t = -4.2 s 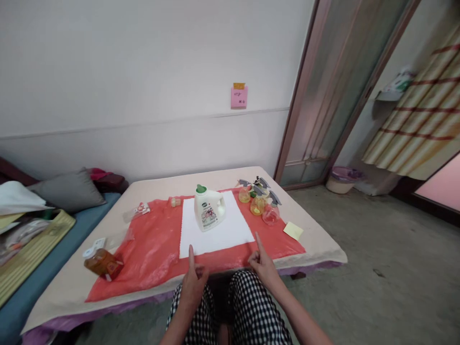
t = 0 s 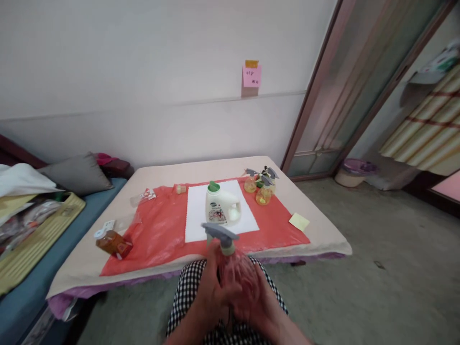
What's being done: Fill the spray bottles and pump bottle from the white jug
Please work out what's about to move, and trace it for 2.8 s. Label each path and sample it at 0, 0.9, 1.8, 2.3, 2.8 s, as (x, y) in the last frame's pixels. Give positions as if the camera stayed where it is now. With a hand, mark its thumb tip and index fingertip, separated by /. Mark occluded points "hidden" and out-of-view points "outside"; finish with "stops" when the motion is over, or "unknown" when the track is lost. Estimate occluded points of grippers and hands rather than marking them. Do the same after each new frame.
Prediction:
pink translucent spray bottle: (239, 279) (231, 272) (234, 278) (244, 232) (237, 189)
grey trigger spray head with tube: (221, 235) (200, 237) (208, 242) (153, 222) (167, 244)
left hand: (244, 287)/(234, 249) (221, 238)/(227, 245) (225, 243)/(227, 251) (156, 213)/(169, 214) (176, 234)/(180, 238)
right hand: (253, 264)/(230, 267) (256, 265)/(228, 258) (250, 260)/(218, 266) (257, 233)/(248, 223) (244, 183)/(242, 180)

